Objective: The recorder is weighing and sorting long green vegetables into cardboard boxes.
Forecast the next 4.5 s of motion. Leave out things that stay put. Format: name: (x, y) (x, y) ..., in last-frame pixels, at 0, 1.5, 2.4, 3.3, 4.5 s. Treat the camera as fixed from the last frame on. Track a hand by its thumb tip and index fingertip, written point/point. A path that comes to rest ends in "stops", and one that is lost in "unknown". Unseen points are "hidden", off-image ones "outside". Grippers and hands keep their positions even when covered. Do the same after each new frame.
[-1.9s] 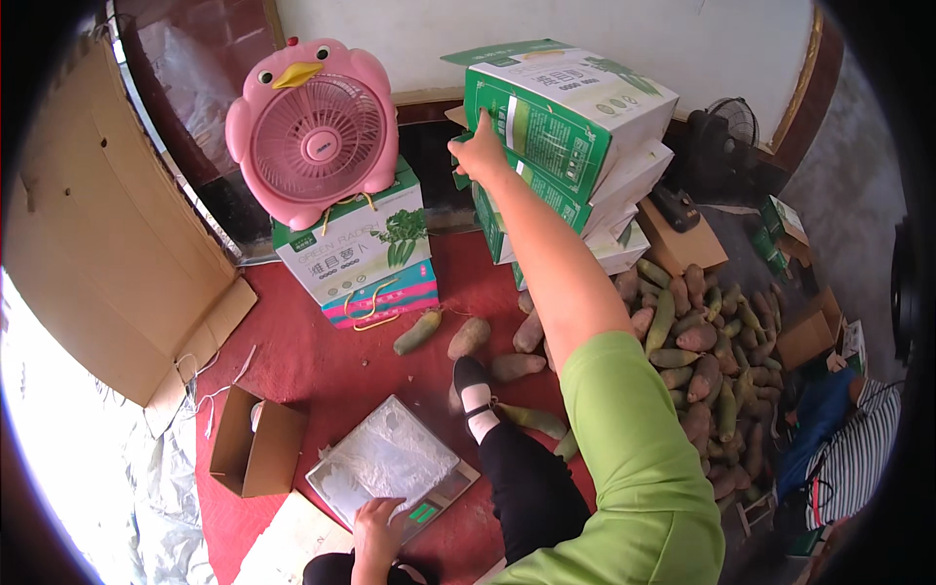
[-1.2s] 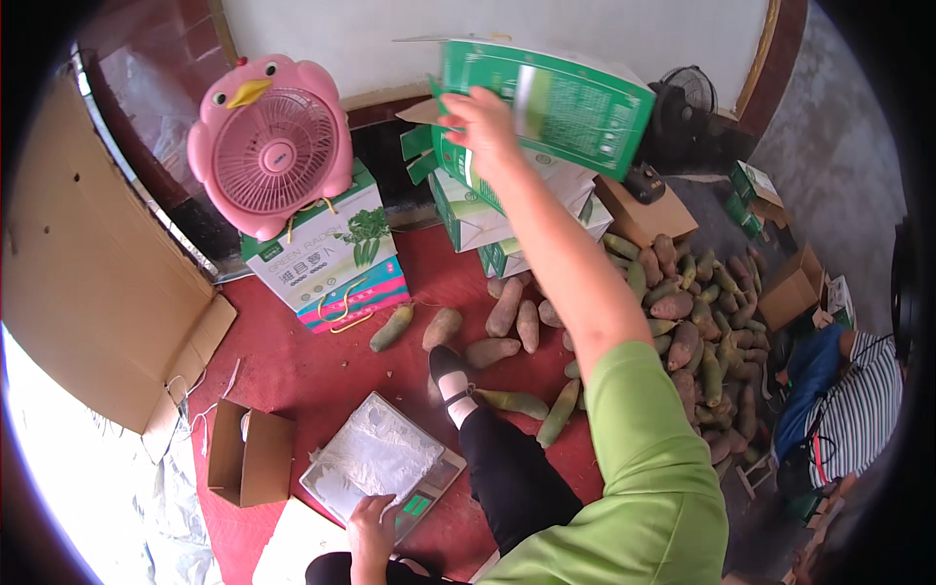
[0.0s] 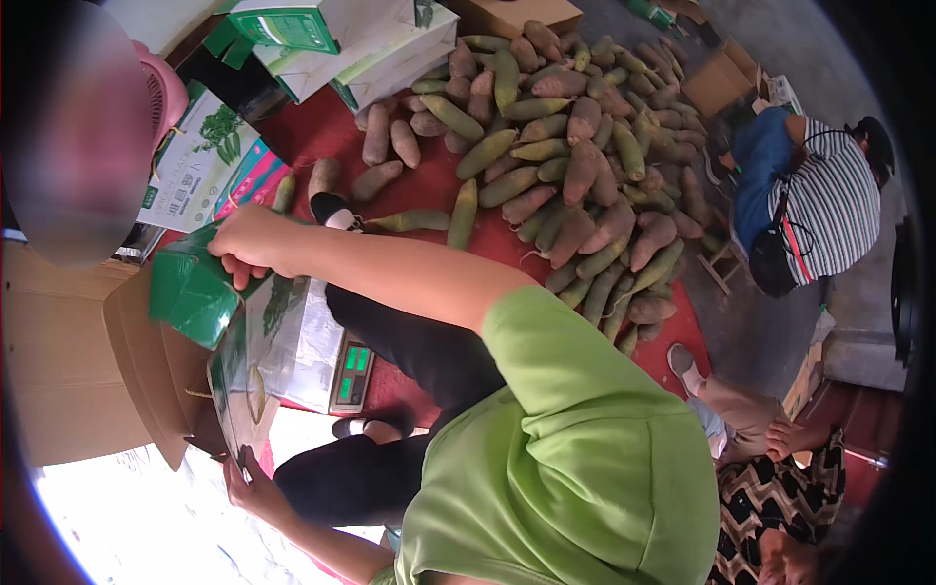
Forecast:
green and white cardboard gift box: (212, 344) (252, 343) (246, 346) (247, 366) (258, 343)
muddy brown radish: (570, 237) (553, 244) (279, 217) hidden hidden
muddy brown radish: (610, 227) (610, 227) (610, 227) (610, 227) (577, 181)
left hand: (242, 451)/(235, 450) (255, 416)/(252, 418) (263, 413)/(260, 408) (262, 417)/(258, 416) (255, 421)/(255, 426)
right hand: (212, 253)/(221, 267) (576, 259)/(578, 248) (372, 158)/(356, 180) (263, 339)/(256, 332) (567, 162)/(603, 147)

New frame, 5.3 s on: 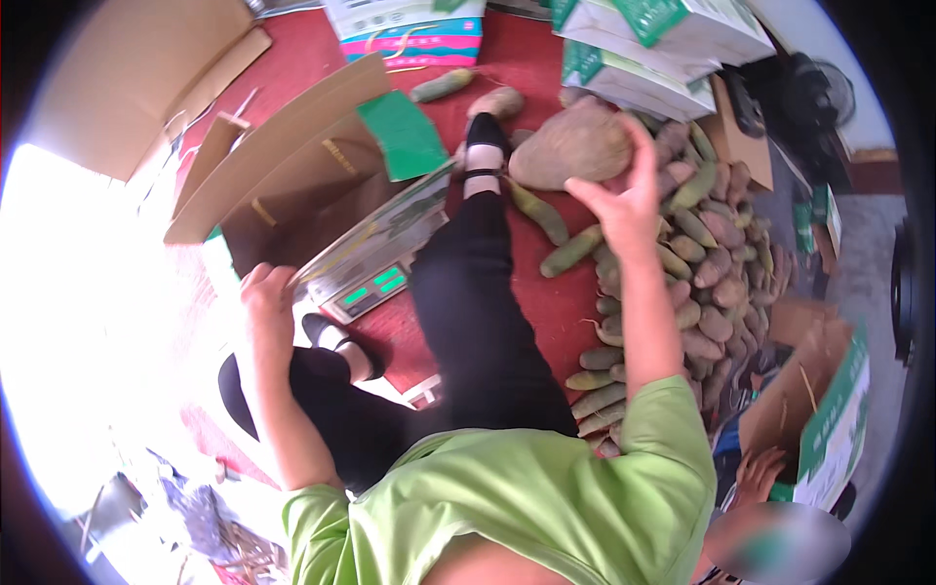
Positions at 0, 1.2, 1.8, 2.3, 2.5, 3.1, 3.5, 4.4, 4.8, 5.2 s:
green and white cardboard gift box: (322, 197) (338, 201) (325, 204) (312, 208) (311, 210) (294, 219) (325, 203) (332, 186) (308, 201) (307, 203)
long green radish: (526, 384) (526, 384) (521, 328) (574, 210) (573, 104) (303, 233) hidden hidden hidden hidden
long green radish: hidden (583, 214) (583, 214) (583, 214) (583, 214) (583, 214) (583, 214) (580, 216) (597, 200) (487, 118)
left hand: (288, 283)/(290, 273) (288, 280)/(285, 272) (292, 300)/(297, 285) (301, 308)/(305, 298) (301, 310)/(306, 299) (292, 297)/(298, 288) (290, 292)/(294, 281) (282, 297)/(286, 282) (291, 290)/(296, 279) (293, 282)/(295, 278)
right hand: (570, 182)/(619, 118) (553, 254)/(561, 241) (517, 353)/(533, 331) (560, 227)/(583, 190) (545, 146)/(575, 81) (303, 174)/(287, 116) (581, 218)/(587, 212) (565, 229)/(572, 236) (617, 222)/(604, 224) (584, 138)/(554, 149)

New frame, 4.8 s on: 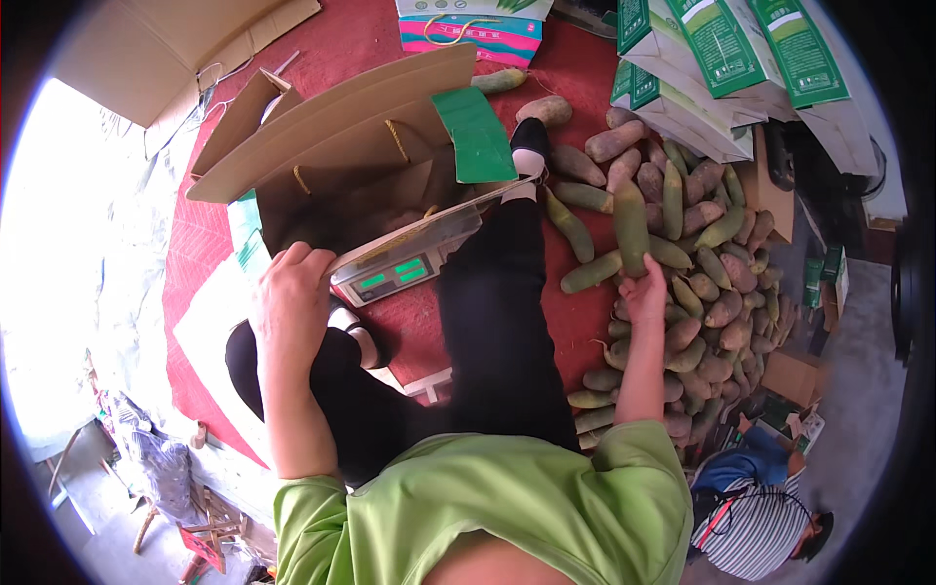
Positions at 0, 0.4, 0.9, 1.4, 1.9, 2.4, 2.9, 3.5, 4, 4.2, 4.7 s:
green and white cardboard gift box: (358, 178) (358, 181) (369, 179) (382, 175) (386, 172) (392, 170) (369, 179) (357, 191) (359, 198) (355, 202) (367, 196)
long green radish: (630, 228) (561, 132) (416, 170) stops
long green radish: (592, 272) (592, 272) (592, 272) (592, 272) (600, 264) (603, 271) (606, 288) (619, 132) (374, 193) stops
left hand: (325, 270)/(331, 260) (329, 262)/(330, 257) (326, 258)/(327, 254) (322, 257)/(319, 251) (315, 259)/(308, 255) (323, 259)/(325, 253) (330, 261)/(329, 250) (332, 254)/(332, 240) stops
right hand: (648, 254)/(635, 254) (667, 183)/(631, 184) (553, 91)/(536, 95) (565, 293)/(565, 294) (553, 271)/(576, 264) (568, 277)/(575, 271) (609, 295)/(614, 283) (689, 173)/(658, 111) (508, 128)/(506, 71) (606, 180)/(606, 160) (595, 272)/(600, 262)

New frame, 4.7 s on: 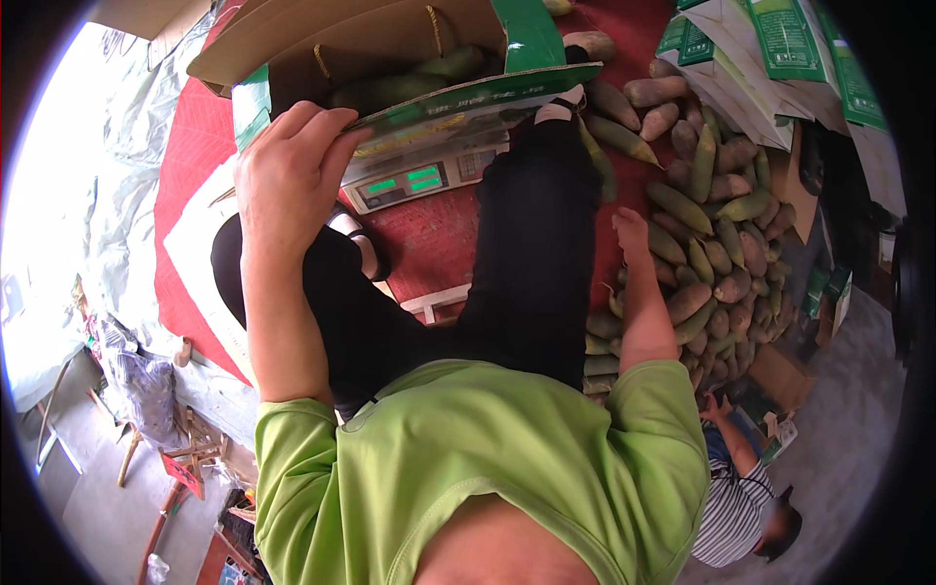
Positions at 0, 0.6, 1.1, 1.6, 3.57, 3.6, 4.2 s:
green and white cardboard gift box: (402, 73) (462, 50) (468, 42) (436, 62) (424, 74) (427, 71) (455, 78)
left hand: (355, 132)/(349, 116) (333, 142)/(337, 118) (344, 141)/(348, 117) (381, 137)/(375, 113) (338, 123)/(335, 110) (331, 122)/(329, 110) (313, 106)/(313, 93)
right hand: (613, 216)/(619, 206) (589, 197)/(623, 178) (579, 199)/(605, 191) (579, 209)/(591, 206) (641, 202)/(646, 187) (632, 217)/(636, 206) (653, 326)/(664, 330)

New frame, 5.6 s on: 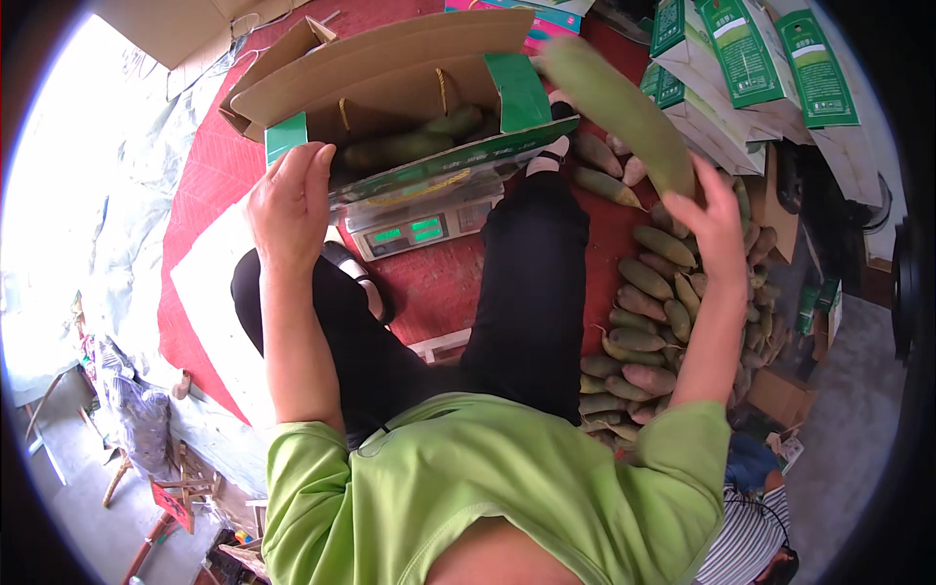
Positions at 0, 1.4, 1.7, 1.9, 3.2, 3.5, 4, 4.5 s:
green and white cardboard gift box: (402, 124) (441, 124) (441, 124) (441, 124) (388, 124) (385, 133) (382, 136) (389, 149)
long green radish: (617, 114) (417, 154) stops
muddy brown radish: (684, 329) (684, 329) (573, 210) (564, 213) (633, 196) (652, 80) (381, 110) (388, 128)
left hand: (327, 148)/(322, 152) (289, 162)/(290, 159) (301, 158)/(305, 153) (289, 169)/(292, 167) (330, 168)/(323, 168) (323, 164)/(316, 167) (325, 160)/(315, 163) (319, 156)/(309, 156)
right hand: (669, 195)/(672, 150) (546, 249)/(554, 232) (539, 233)/(543, 207) (538, 255)/(538, 229) (619, 207)/(647, 188) (645, 101)/(675, 52) (401, 87)/(424, 58) (614, 131)/(615, 121)

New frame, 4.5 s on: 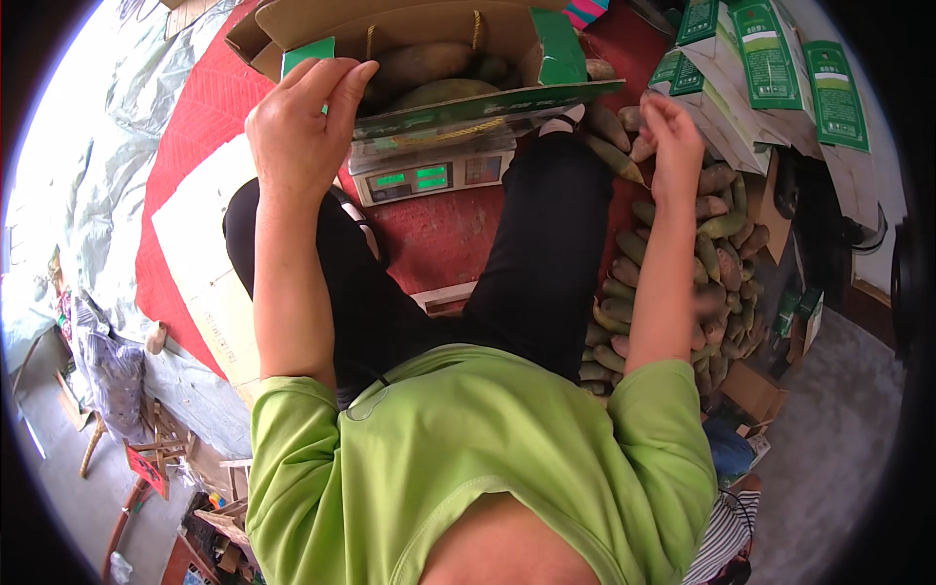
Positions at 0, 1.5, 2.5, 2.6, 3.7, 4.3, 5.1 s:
green and white cardboard gift box: (436, 76) (430, 68) (224, 145) (187, 187) (283, 378) hidden hidden
left hand: (365, 67)/(350, 68) (412, 127)/(416, 124) (183, 254)/(183, 260) (172, 294)/(173, 300) (238, 330)/(241, 312) (502, 219)/(514, 209) (465, 202)/(467, 194)
right hand: (650, 105)/(650, 96) outside (255, 0)/outside (212, 55)/(220, 48) (331, 76)/(338, 71) (813, 146)/(799, 156) (868, 142)/(836, 145)

